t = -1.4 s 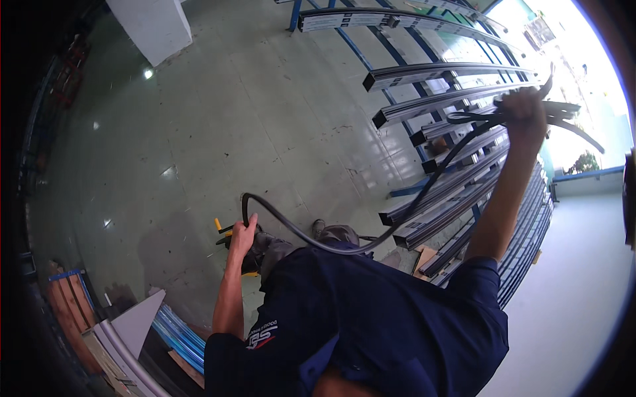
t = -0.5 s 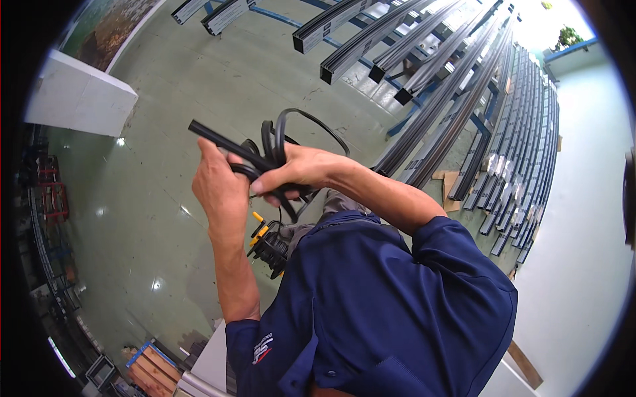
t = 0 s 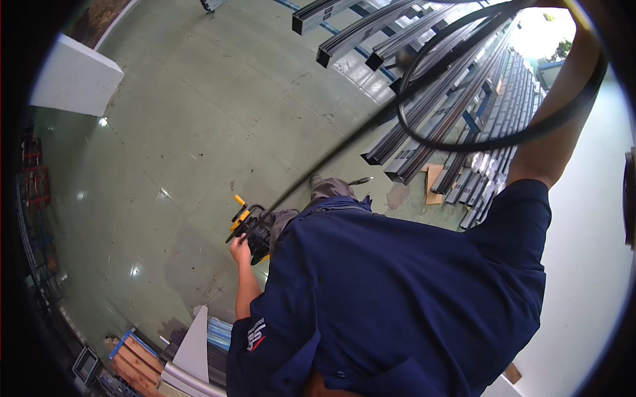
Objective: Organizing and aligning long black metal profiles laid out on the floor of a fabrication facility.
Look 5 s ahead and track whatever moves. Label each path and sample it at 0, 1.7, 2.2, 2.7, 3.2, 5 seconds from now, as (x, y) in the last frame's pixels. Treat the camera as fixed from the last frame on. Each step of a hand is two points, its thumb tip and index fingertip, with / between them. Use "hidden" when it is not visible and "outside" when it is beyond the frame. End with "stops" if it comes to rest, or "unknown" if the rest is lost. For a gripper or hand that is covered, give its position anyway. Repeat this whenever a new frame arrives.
black rubber seal strip: (437, 74) (547, 81) (561, 85) (547, 67) outside (486, 23)
left hand: (247, 232)/(246, 237) (244, 217)/(244, 236) (60, 113)/(77, 127) (179, 13)/(183, 18) (280, 89)/(280, 84) outside

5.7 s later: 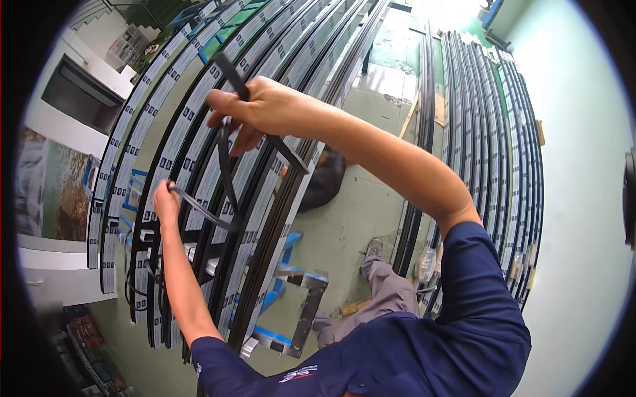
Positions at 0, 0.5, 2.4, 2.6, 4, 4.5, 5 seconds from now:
black rubber seal strip: (214, 216) (312, 72) outside outside outside stops
left hand: (169, 193)/(165, 191) (289, 82)/(278, 73) outside outside outside stops
right hand: (212, 91)/(221, 126) outside/(286, 22) outside outside outside stops

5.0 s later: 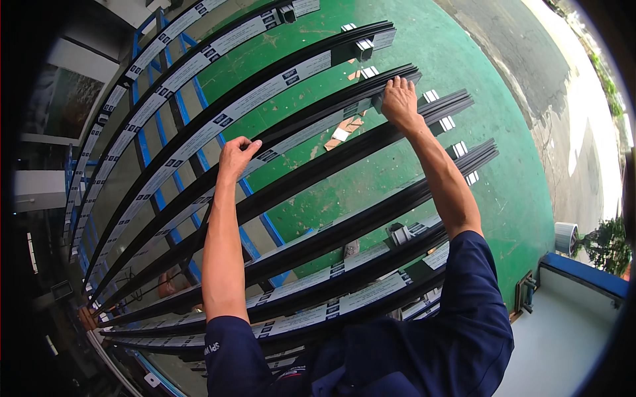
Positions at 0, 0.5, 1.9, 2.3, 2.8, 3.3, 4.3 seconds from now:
black rubber seal strip: (303, 115) (287, 123) (173, 206) (173, 206) (165, 212) (207, 178) (161, 218)
left hand: (259, 143)/(250, 150) (271, 140)/(263, 144) (164, 222)/(161, 228) (163, 223)/(157, 222) (166, 221)/(160, 224) (158, 226)/(153, 234) (164, 227)/(161, 234)
right hand: (385, 98)/(388, 83) (343, 124)/(338, 104) (344, 126)/(332, 102) (318, 136)/(311, 113) (175, 227)/(168, 212) (298, 142)/(293, 127) (196, 218)/(186, 204)

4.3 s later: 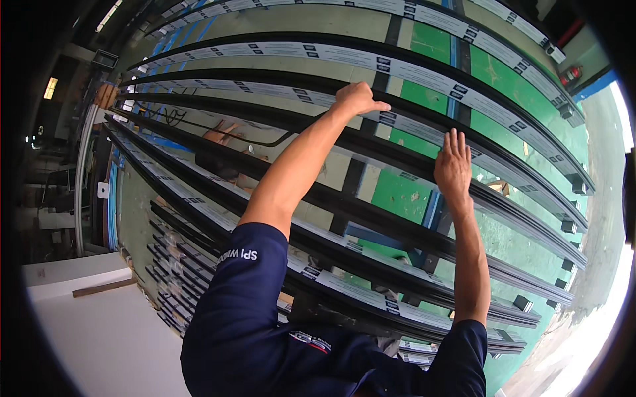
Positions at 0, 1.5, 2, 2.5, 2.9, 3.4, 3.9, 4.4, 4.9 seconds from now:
black rubber seal strip: (397, 104) (240, 73) (250, 72) (302, 78) (365, 94) (470, 133) (496, 146) (496, 147) (391, 100)
left hand: (384, 113)/(361, 111) (237, 77)/(231, 76) (236, 74)/(227, 74) (232, 74)/(223, 74) (299, 86)/(297, 72) (354, 103)/(336, 82) (352, 99)/(332, 78) (347, 106)/(332, 86) (362, 112)/(359, 91)
right hand: (445, 154)/(451, 134) (258, 90)/(257, 71) (274, 93)/(272, 76) (436, 146)/(438, 123) (434, 144)/(442, 124) (525, 188)/(528, 173) (553, 210)/(561, 202) (552, 210)/(561, 201) (521, 194)/(532, 181)

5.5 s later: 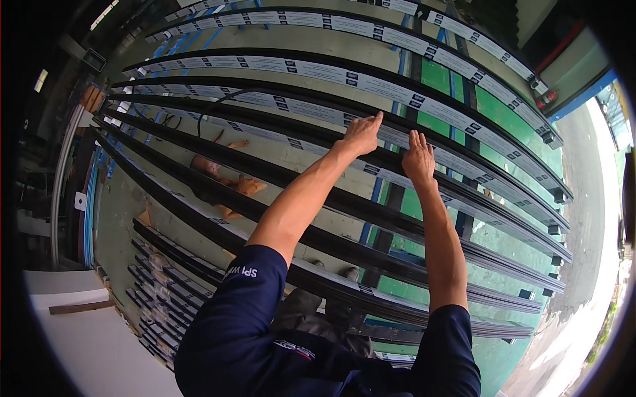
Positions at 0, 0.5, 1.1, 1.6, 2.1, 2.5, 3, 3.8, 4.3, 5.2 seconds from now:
black rubber seal strip: (348, 105) (300, 91) (244, 94) (204, 91) (219, 80) (215, 80) (217, 81) (222, 82) (240, 84) (208, 81)
left hand: (372, 133)/(380, 113) (293, 114)/(301, 95) (214, 116)/(208, 103) (176, 91)/(175, 94) (198, 84)/(194, 84) (199, 86)/(194, 83) (201, 86)/(197, 81) (199, 86)/(192, 84) (200, 86)/(190, 85) (201, 86)/(197, 82)
right hand: (415, 153)/(418, 133) (408, 152)/(408, 129) (298, 110)/(304, 93) (309, 111)/(313, 95) (309, 116)/(314, 98) (311, 117)/(315, 98) (278, 101)/(287, 86) (233, 99)/(240, 87) (279, 111)/(290, 95) (205, 97)/(210, 83)

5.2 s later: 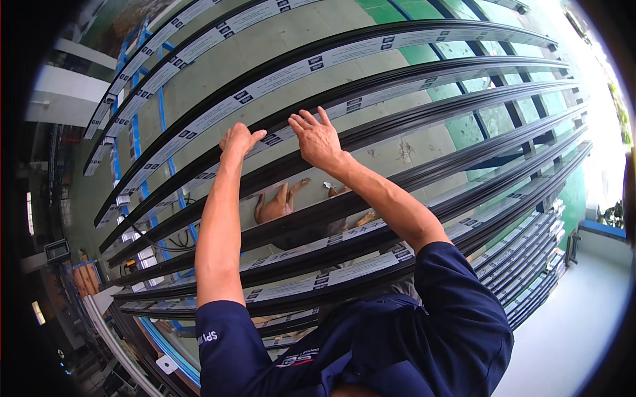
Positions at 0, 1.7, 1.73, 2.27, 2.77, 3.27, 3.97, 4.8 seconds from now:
black rubber seal strip: (278, 119) (191, 217) (185, 217) (180, 176) (190, 169) (187, 171) (179, 179) (165, 189)
left hand: (264, 135)/(244, 137) (157, 261)/(158, 268) (150, 262)/(150, 269) (149, 207)/(147, 209) (154, 205)/(149, 208) (154, 205)/(149, 208) (157, 202)/(152, 202) (158, 198)/(156, 200)
right hand: (306, 138)/(295, 118) (302, 134)/(289, 114) (299, 134)/(286, 114) (312, 135)/(296, 112) (313, 136)/(300, 111) (277, 142)/(277, 123) (237, 167)/(231, 147) (191, 196)/(182, 178)

